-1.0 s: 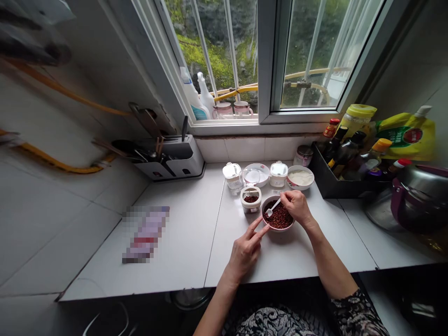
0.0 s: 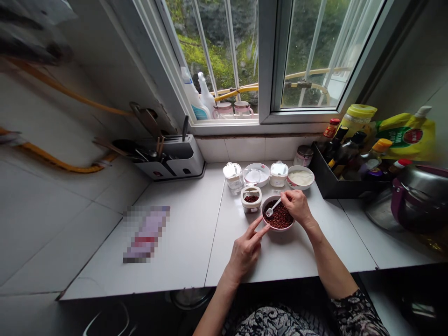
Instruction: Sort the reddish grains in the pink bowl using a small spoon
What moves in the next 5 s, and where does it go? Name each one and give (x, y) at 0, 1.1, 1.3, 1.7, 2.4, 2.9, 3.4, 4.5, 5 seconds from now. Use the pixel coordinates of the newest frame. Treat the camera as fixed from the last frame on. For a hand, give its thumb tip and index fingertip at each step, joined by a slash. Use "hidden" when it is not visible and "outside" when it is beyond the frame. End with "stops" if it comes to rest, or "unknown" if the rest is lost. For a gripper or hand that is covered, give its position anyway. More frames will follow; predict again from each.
small white plastic spoon: (274, 207) (266, 188) (258, 194) (275, 204) (273, 208) (272, 210) (273, 208) (268, 190) (273, 193)
right hand: (280, 192)/(286, 204) (274, 182)/(273, 193) (264, 190)/(264, 197) (283, 190)/(284, 200) (280, 192)/(284, 204) (277, 195)/(281, 206) (281, 192)/(287, 205) (279, 180)/(278, 192) (284, 184)/(282, 194)

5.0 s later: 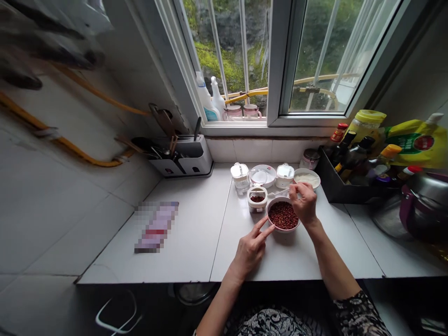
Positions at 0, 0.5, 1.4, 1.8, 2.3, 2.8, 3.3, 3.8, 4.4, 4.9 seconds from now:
small white plastic spoon: (279, 194) (279, 209) (279, 211) (279, 210) (280, 201) (265, 193) (283, 202) (278, 208) stops
right hand: (290, 185)/(288, 195) (282, 196)/(286, 207) (284, 197)/(290, 209) (286, 194)/(293, 207) (289, 187)/(290, 200) (272, 190)/(271, 197) (290, 191)/(291, 201) (285, 194)/(288, 205) stops

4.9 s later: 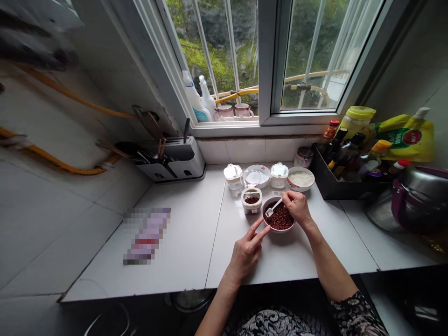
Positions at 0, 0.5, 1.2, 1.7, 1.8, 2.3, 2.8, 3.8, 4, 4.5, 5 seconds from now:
small white plastic spoon: (274, 207) (273, 195) (277, 201) (274, 211) (275, 211) (275, 210) (274, 209) (273, 211) (274, 210) (275, 198) (260, 194)
right hand: (282, 192)/(286, 205) (281, 183)/(282, 196) (286, 187)/(286, 199) (278, 196)/(281, 207) (279, 195)/(283, 206) (280, 194)/(284, 206) (281, 193)/(286, 206) (279, 195)/(283, 207) (281, 194)/(287, 206) (285, 185)/(286, 198) (269, 190)/(268, 197)

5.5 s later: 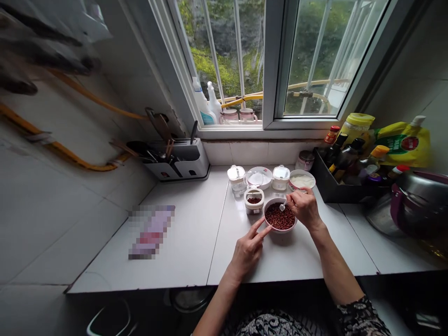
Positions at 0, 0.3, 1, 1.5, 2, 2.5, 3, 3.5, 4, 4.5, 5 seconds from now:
small white plastic spoon: (285, 203) (278, 211) (282, 210) (280, 209) (279, 209) (278, 210) (276, 212) (277, 209) (273, 197) (268, 197) (275, 208)
right hand: (287, 195)/(289, 204) (279, 202)/(282, 211) (282, 200)/(284, 208) (281, 199)/(283, 207) (284, 196)/(285, 206) (283, 196)/(285, 206) (281, 197)/(282, 209) (284, 195)/(287, 207) (283, 186)/(282, 198) (280, 193)/(278, 201) (280, 196)/(281, 206)

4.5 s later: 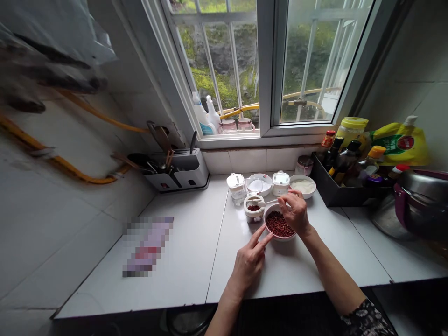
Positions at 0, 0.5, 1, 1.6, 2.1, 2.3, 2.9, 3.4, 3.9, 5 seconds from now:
small white plastic spoon: (268, 203) (276, 214) (276, 213) (276, 215) (277, 208) (270, 197) (279, 210) (277, 214) (277, 216) (274, 200)
right hand: (280, 198)/(278, 206) (281, 202)/(282, 212) (284, 200)/(287, 213) (283, 201)/(289, 214) (286, 196)/(288, 208) (280, 190)/(279, 203) (287, 196)/(287, 207) (283, 201)/(285, 212) (282, 201)/(287, 215) (285, 191)/(284, 204)

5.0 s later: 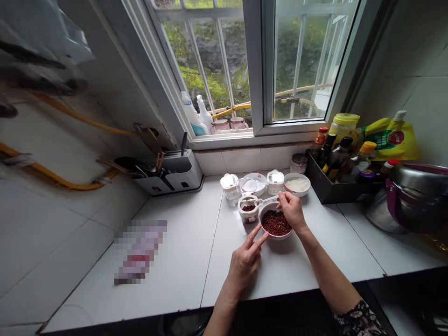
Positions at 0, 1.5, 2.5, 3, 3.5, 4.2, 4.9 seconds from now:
small white plastic spoon: (268, 200) (274, 215) (274, 215) (271, 202) (271, 206) (258, 202) (272, 216)
right hand: (279, 190)/(278, 203) (278, 201)/(282, 212) (280, 199)/(287, 211) (279, 191)/(279, 202) (278, 193)/(280, 205) (267, 203)/(263, 208) (277, 206)/(282, 215)

